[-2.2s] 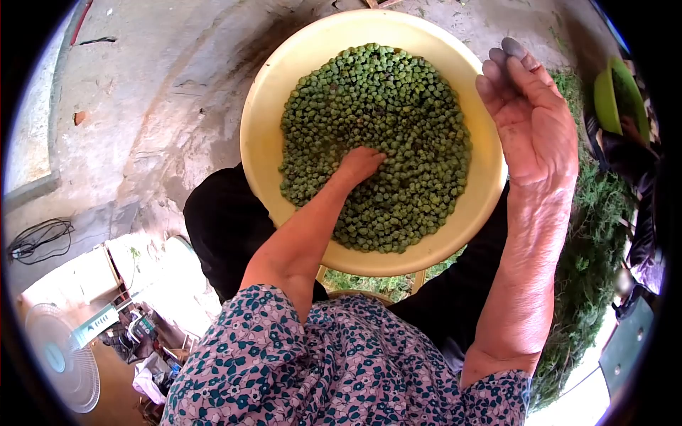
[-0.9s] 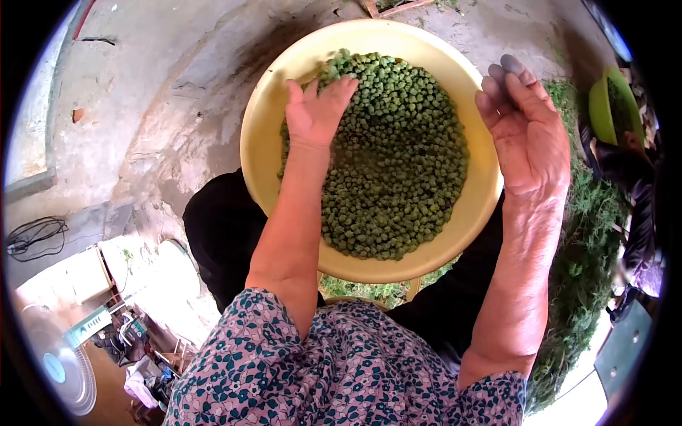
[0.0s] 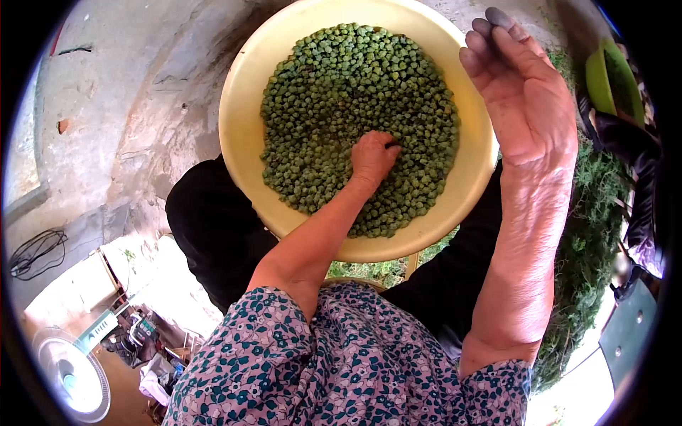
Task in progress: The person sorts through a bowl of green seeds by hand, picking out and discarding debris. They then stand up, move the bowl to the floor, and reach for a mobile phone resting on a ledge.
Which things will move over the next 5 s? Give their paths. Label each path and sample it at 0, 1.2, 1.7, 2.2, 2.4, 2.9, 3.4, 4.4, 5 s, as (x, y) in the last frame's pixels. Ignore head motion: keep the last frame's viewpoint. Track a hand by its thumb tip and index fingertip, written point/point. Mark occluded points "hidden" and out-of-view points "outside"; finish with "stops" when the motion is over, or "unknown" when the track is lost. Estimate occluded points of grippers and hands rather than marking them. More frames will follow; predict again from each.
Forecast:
pile of green seeds: (360, 128) (346, 130) stops
single green seed: hidden (363, 147) (299, 241) (279, 268) hidden hidden hidden hidden hidden
left hand: (396, 149)/(391, 142) (347, 150)/(349, 144) (288, 236)/(292, 233) (269, 260)/(276, 258) (309, 277)/(313, 274) (286, 266)/(293, 259) (175, 65)/(186, 61) (158, 49)/(164, 48) (145, 56)/(152, 53)
right hand: (505, 37)/(492, 20) (422, 111)/(413, 94) (303, 248)/(292, 228) (322, 249)/(313, 229) (361, 230)/(355, 209) (409, 204)/(407, 186) (321, 226)/(317, 215) (308, 151)/(312, 146) (314, 123)/(316, 123)

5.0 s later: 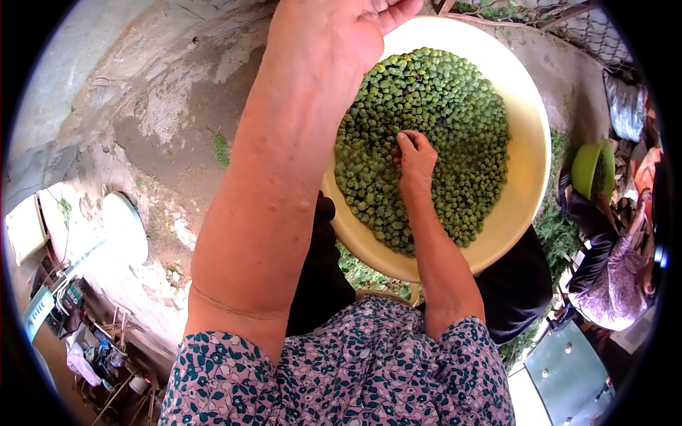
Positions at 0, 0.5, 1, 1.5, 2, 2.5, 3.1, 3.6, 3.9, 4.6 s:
pile of green seeds: (420, 147) (420, 147) (420, 147) (420, 147) (425, 153) (437, 155) (429, 157) (427, 155) (429, 155) (456, 162)
left hand: outside (480, 135)/(465, 115) (499, 131)/(498, 121) (468, 74)/(471, 67) (485, 60)/(474, 55) (483, 67)/(475, 62) (485, 63)/(478, 55) (476, 54)/(467, 47) (483, 50)/(473, 45) (478, 69)/(470, 63)
right hand: (401, 134)/(399, 133) (479, 142)/(476, 140) (528, 147)/(520, 142) (573, 192)/(572, 186) (480, 166)/(492, 167) (420, 112)/(423, 111) (486, 174)/(495, 179) (473, 173)/(487, 176) (473, 170)/(488, 179) (406, 122)/(418, 109)

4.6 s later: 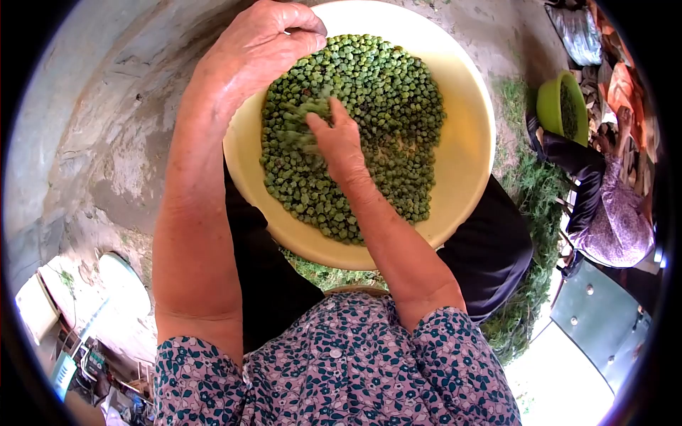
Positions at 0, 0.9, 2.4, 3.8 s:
left hand: (320, 39)/(318, 38) (328, 46)/(324, 44) (334, 59)/(332, 53) (380, 134)/(368, 120)
right hand: (309, 116)/(324, 100) (408, 127)/(410, 122) (394, 117)/(391, 116) (546, 97)/(540, 87)

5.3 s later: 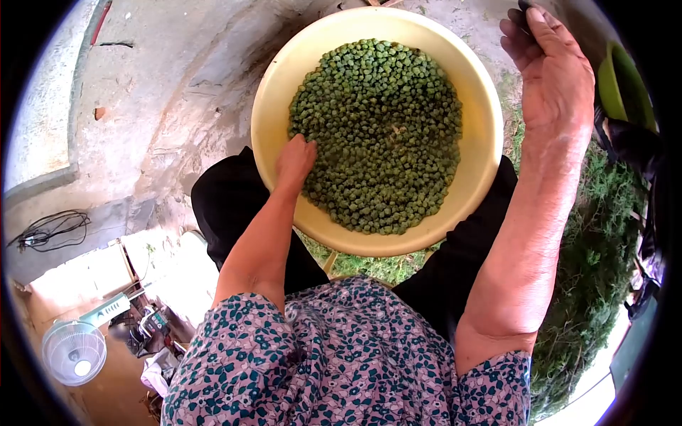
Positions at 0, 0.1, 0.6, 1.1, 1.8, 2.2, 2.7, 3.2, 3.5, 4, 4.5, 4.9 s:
left hand: (314, 144)/(304, 148) (315, 140)/(304, 143) (323, 135)/(312, 128) (352, 130)/(341, 141) (345, 76)/(342, 84) (361, 157)/(351, 151) (388, 142)/(377, 144) (421, 129)/(412, 144) (402, 108)/(428, 111) (286, 72)/(317, 78) (316, 146)/(303, 149) (327, 151)/(309, 151)

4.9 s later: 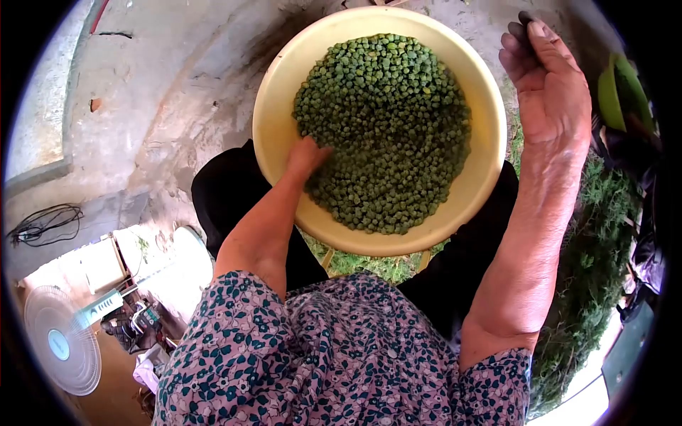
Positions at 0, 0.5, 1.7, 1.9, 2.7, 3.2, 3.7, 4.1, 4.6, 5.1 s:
left hand: (329, 149)/(311, 148) (329, 152)/(313, 152) (355, 139)/(357, 149) (367, 131)/(377, 139) (330, 135)/(321, 136) (321, 170)/(321, 169) (332, 154)/(318, 149) (333, 156)/(324, 157) (351, 159)/(344, 163) (372, 153)/(378, 163)
right hand: (536, 31)/(528, 25) (535, 31)/(526, 24) (532, 23)/(523, 18) (527, 23)/(520, 19) (528, 34)/(517, 28) (522, 34)/(512, 29) (519, 35)/(511, 29) (518, 34)/(508, 28) (520, 33)/(510, 28) (523, 27)/(515, 25)

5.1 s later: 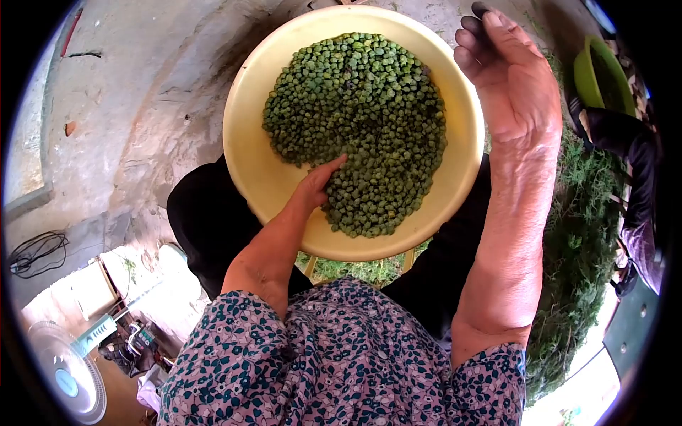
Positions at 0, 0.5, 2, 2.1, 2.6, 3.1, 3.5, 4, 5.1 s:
single green seed: hidden hidden (372, 92) (360, 112) (284, 195) (308, 241) (332, 237) (345, 222) hidden
left hand: (347, 155)/(355, 165) (404, 134)/(414, 139) (363, 76)/(368, 81) (352, 95)/(356, 98) (270, 181)/(279, 184) (308, 226)/(315, 230) (320, 222)/(325, 230) (335, 215)/(341, 213) (240, 85)/(248, 79)
right hand: (497, 16)/(490, 14) (486, 15)/(477, 12) (425, 50)/(418, 37) (378, 88)/(370, 64) (334, 177)/(327, 165) (308, 246)/(311, 235) (338, 240)/(337, 229) (354, 230)/(353, 213) (406, 154)/(406, 146)

